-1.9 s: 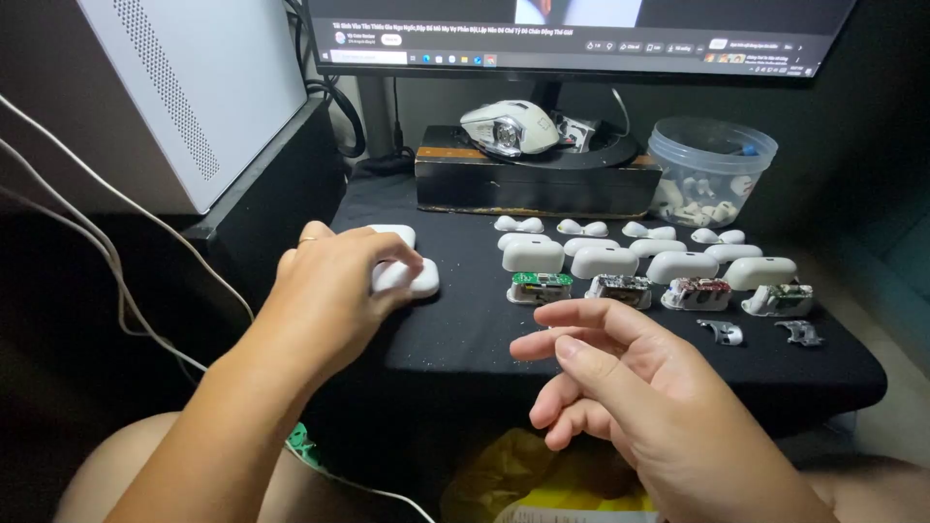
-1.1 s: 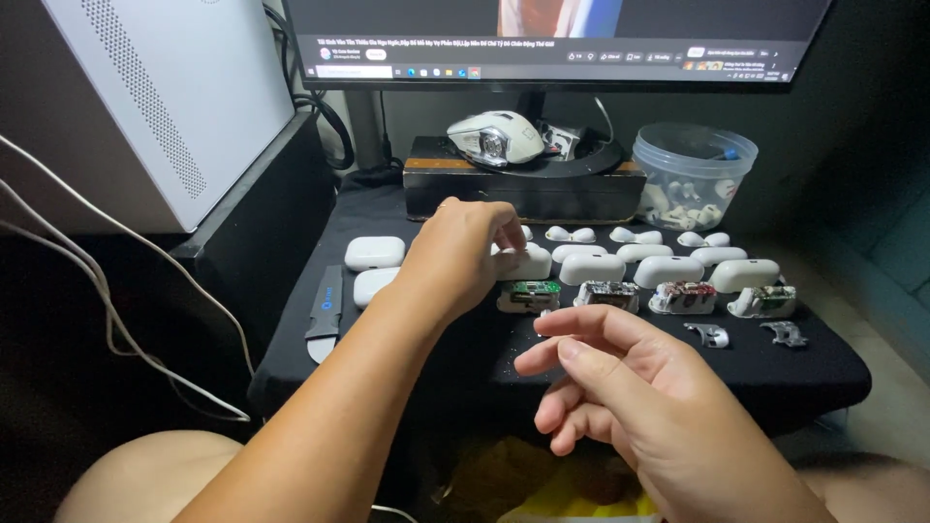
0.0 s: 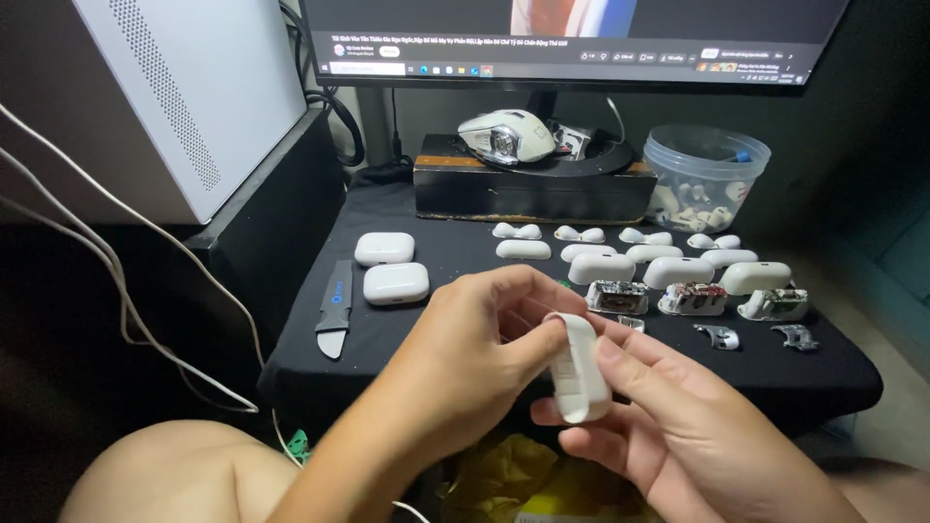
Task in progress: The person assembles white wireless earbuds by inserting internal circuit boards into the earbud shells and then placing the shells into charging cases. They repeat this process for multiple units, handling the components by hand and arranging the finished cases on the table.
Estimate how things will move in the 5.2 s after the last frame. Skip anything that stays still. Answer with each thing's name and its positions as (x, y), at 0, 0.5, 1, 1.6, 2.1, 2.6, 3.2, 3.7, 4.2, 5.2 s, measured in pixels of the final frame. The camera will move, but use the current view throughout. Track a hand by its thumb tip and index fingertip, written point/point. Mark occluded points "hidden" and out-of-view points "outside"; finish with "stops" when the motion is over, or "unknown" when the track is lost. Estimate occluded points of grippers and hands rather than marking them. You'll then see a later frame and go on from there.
white charging case shell: (577, 369) (635, 311) (632, 322) (661, 292) (696, 295) (666, 298) (647, 303) (645, 304) (630, 312) (635, 335)
case insert with green circuit board: hidden (542, 292) hidden hidden (528, 283) (532, 247) (574, 264) (574, 281) (569, 280) (624, 298)
left hand: (561, 327)/(589, 326) (527, 294)/(535, 275) (579, 326)/(633, 311) (641, 311)/(658, 278) (514, 283)/(515, 272) (507, 252)/(511, 235) (553, 275)/(526, 196) (545, 259)/(532, 207) (554, 276)/(555, 270) (646, 306)/(631, 306)
right hand: (597, 344)/(563, 326) (664, 302)/(619, 292) (654, 290)/(597, 289) (738, 271)/(612, 284) (751, 265)/(634, 299) (726, 267)/(612, 298) (706, 265)/(593, 290) (702, 270)/(602, 293) (683, 271)/(583, 310) (607, 186)/(490, 201)

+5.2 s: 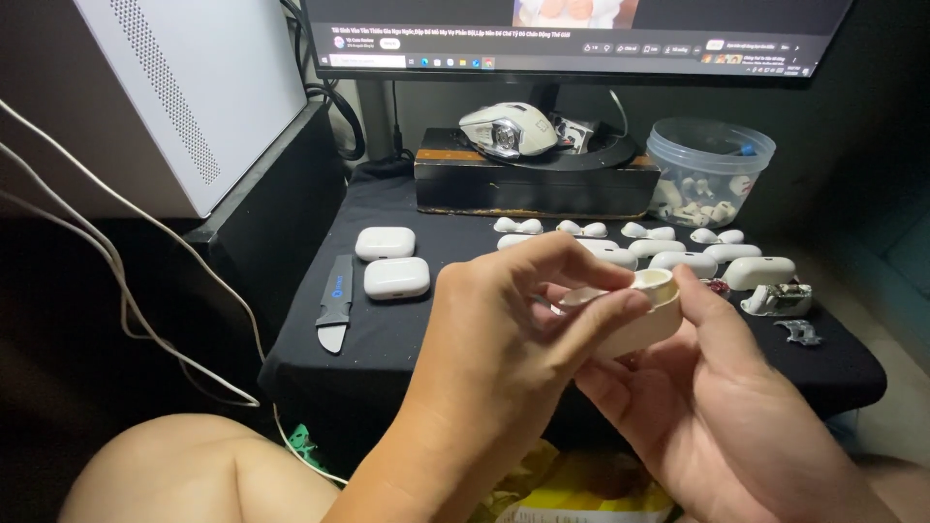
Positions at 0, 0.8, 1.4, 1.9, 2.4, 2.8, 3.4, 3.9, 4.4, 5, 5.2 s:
white charging case shell: (639, 325) (644, 346) (666, 337) (663, 333) (648, 339) (646, 340) (637, 339) (637, 346) (663, 349) (694, 356) (695, 352)
case insert with green circuit board: (628, 291) (644, 308) (656, 310) (653, 305) (648, 304) (649, 307) (646, 299) (645, 304) hidden hidden hidden
small metal hinge: hidden hidden (564, 309) (562, 281) (588, 289) (613, 296) (623, 299) (622, 308) (638, 313) (664, 330) (665, 323)
left hand: (649, 298)/(634, 299) (641, 307)/(624, 300) (561, 315)/(553, 308) (555, 274)/(561, 272) (627, 288)/(617, 297) (616, 300)/(617, 295) (609, 277)/(601, 261) (611, 289)/(603, 267) (625, 298)/(619, 280) (638, 314)/(662, 316) (659, 313)/(673, 299)
right hand: (611, 176)/(492, 192) (664, 287)/(555, 283) (705, 288)/(629, 295) (706, 284)/(651, 280) (669, 281)/(600, 286) (672, 287)/(613, 282) (644, 290)/(560, 273) (649, 285)/(579, 282) (705, 258)/(640, 321) (735, 257)/(675, 326) (729, 258)/(676, 319)

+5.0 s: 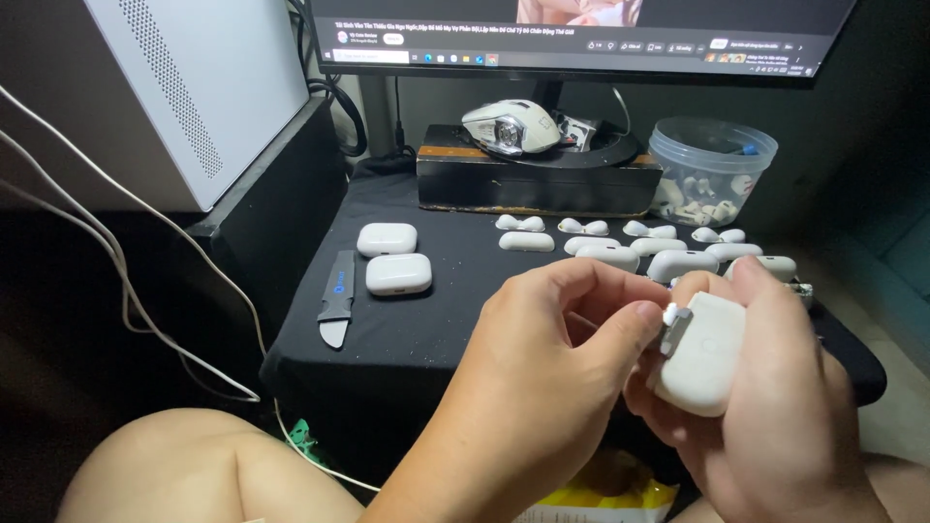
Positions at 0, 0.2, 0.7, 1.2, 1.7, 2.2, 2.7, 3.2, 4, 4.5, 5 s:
white charging case shell: (702, 356) (702, 351) (692, 356) (695, 349) (689, 360) (688, 359) (701, 364) (708, 364) (680, 398) (631, 370) (646, 373)
case insert with green circuit board: hidden hidden hidden hidden hidden hidden hidden hidden (673, 381) (626, 360) (633, 357)
small metal hinge: (674, 330) (676, 322) (665, 332) (664, 335) (655, 343) (658, 325) (672, 359) (682, 355) (679, 375) (645, 356) (647, 333)
left hand: (648, 313)/(671, 315) (670, 312)/(683, 299) (655, 319)/(667, 337) (657, 299)/(656, 332) (632, 324)/(642, 370) (644, 299)/(605, 351) (666, 323)/(647, 358) (669, 315)/(661, 350) (679, 407)/(686, 348) (547, 240)/(558, 229) (535, 250)/(535, 250)
right hand: (744, 257)/(683, 326) (737, 258)/(683, 318) (712, 262)/(664, 329) (706, 260)/(659, 316) (698, 272)/(644, 334) (704, 258)/(646, 323) (727, 263)/(667, 305) (728, 263)/(677, 304) (670, 262)/(579, 310) (625, 380)/(589, 321) (632, 332)/(575, 317)

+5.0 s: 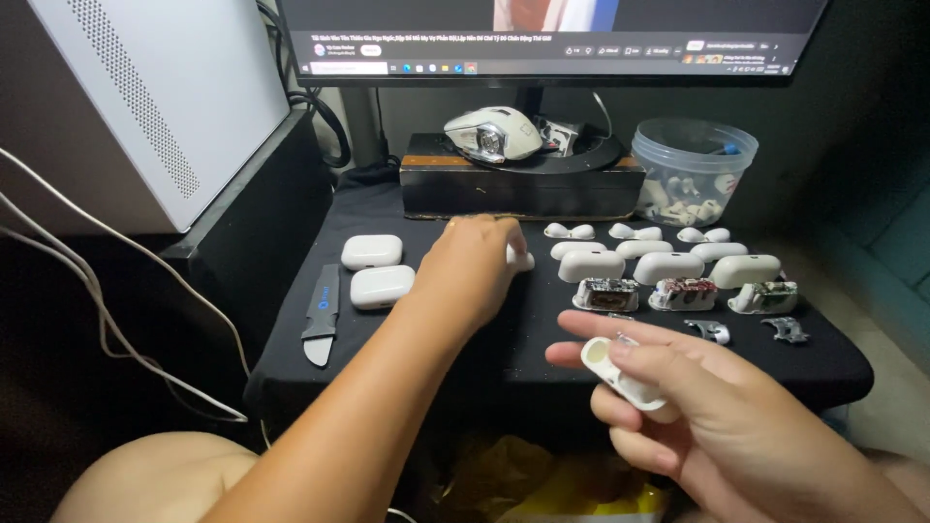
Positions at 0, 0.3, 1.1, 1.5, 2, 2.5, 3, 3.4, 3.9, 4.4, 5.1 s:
white charging case shell: (629, 384) (641, 368) (665, 350) (650, 374) (653, 370) (673, 341) (663, 340) (654, 354) (656, 348) (650, 357) (656, 345)
case insert with green circuit board: (616, 368) (631, 351) (665, 331) (667, 331) (669, 331) (673, 331) hidden hidden hidden hidden hidden
small metal hinge: (629, 343) (640, 320) (672, 313) (643, 325) (648, 326) (673, 305) (670, 309) (654, 316) (635, 322) (627, 341) (627, 328)
white charging case lid: (520, 261) (512, 310) (495, 326) (495, 326) (495, 326) (495, 326) (495, 326) (495, 326) (495, 326) hidden hidden
white earbud: hidden hidden (474, 271) (600, 349) (599, 349) (621, 302) (623, 314) (613, 325) (598, 319) hidden hidden
white earbud: hidden hidden (507, 261) (659, 361) (664, 367) (600, 347) (667, 356) (669, 352) (629, 362) (626, 365) (622, 370)
left hand: (519, 258)/(519, 259) (518, 301)/(504, 313) (474, 282)/(486, 263) (596, 346)/(619, 303) (612, 355)/(628, 313) (641, 348)/(622, 306) (686, 358)/(647, 284) (535, 298)/(530, 281) (504, 317)/(516, 305) (584, 345)/(618, 334) (604, 302)/(597, 295)
right hand: (613, 343)/(558, 328) (619, 320)/(582, 301) (697, 261)/(557, 325) (677, 260)/(611, 323) (691, 250)/(597, 304) (691, 240)/(625, 263) (667, 245)/(611, 263) (661, 275)/(625, 283) (588, 359)/(619, 254) (581, 354)/(595, 262) (586, 348)/(617, 260)

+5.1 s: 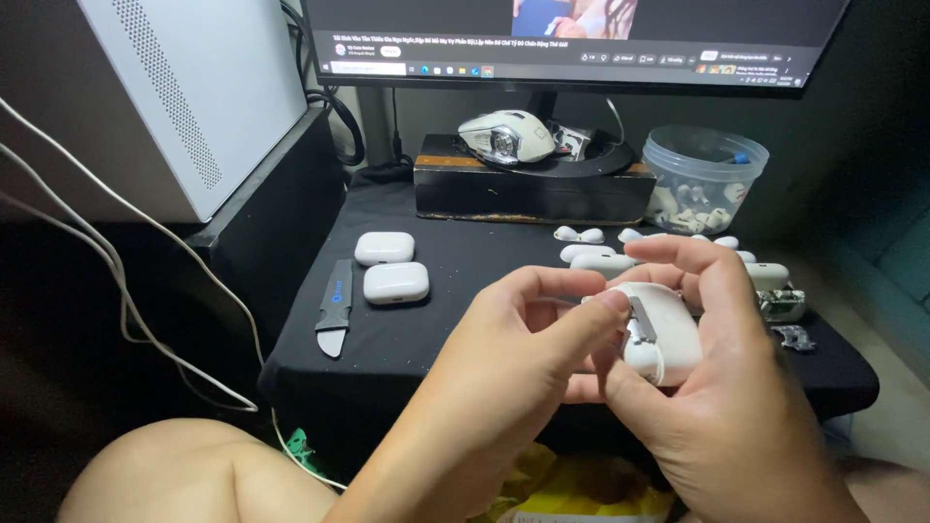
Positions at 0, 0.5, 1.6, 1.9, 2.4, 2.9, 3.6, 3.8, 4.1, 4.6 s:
white charging case shell: (668, 337) (648, 331) (652, 375) (657, 378) (649, 358) (641, 330) (644, 358) (646, 363) (642, 360) (637, 345)
white charging case lid: hidden (517, 317) (640, 322) (637, 340) (553, 244) (533, 262) (595, 259) (592, 256) (582, 255) (571, 258)
white earbud: hidden (628, 311) hidden hidden (612, 320) (619, 295) (611, 321) (611, 320) (610, 325) (611, 310)
white earbud: (639, 354) hidden (663, 363) (666, 354) (671, 339) (680, 302) (684, 325) (687, 319) (673, 315) (667, 293)
left hand: (621, 291)/(612, 287) (537, 336)/(506, 310) (601, 326)/(610, 292) (605, 354)/(616, 302) (545, 287)/(547, 246) (528, 294)/(537, 270) (588, 286)/(598, 256) (574, 280)/(587, 254) (566, 275)/(573, 252) (565, 272)/(568, 248)
right hand: (600, 338)/(632, 255) (615, 324)/(634, 267) (720, 239)/(583, 290) (707, 234)/(580, 313) (670, 293)/(595, 292) (661, 317)/(598, 289) (613, 327)/(558, 317) (626, 316)/(575, 301) (607, 335)/(562, 336) (637, 303)/(583, 285)

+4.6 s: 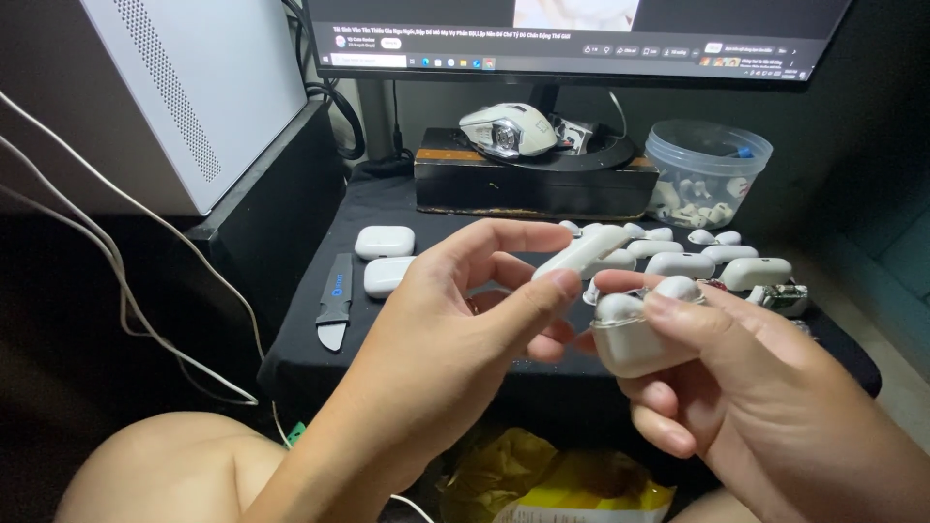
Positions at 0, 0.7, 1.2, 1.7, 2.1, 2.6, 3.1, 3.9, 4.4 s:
white charging case shell: (645, 343) (642, 327) (660, 333) (667, 317) (678, 320) (720, 310) (726, 285) (680, 303) (660, 305)
white charging case lid: (581, 254) (587, 239) (592, 250) (662, 295) (660, 294) (665, 297) (688, 278) (671, 272) (660, 263)
white earbud: (676, 291) (670, 284) (695, 293) hidden hidden hidden hidden hidden hidden
left hand: (575, 269)/(577, 245) (575, 267)/(569, 237) (564, 259)/(567, 262) (617, 326)/(626, 255) (614, 320)/(621, 249) (614, 306)/(618, 262) (634, 296)/(621, 283) (646, 271)/(666, 244) (643, 277)/(625, 274)
right hand: (646, 301)/(590, 283) (633, 311)/(627, 282) (665, 304)/(665, 253) (636, 328)/(687, 269) (627, 327)/(712, 271) (642, 318)/(722, 263) (653, 267)/(702, 239) (694, 282)/(717, 269) (662, 276)/(623, 262)

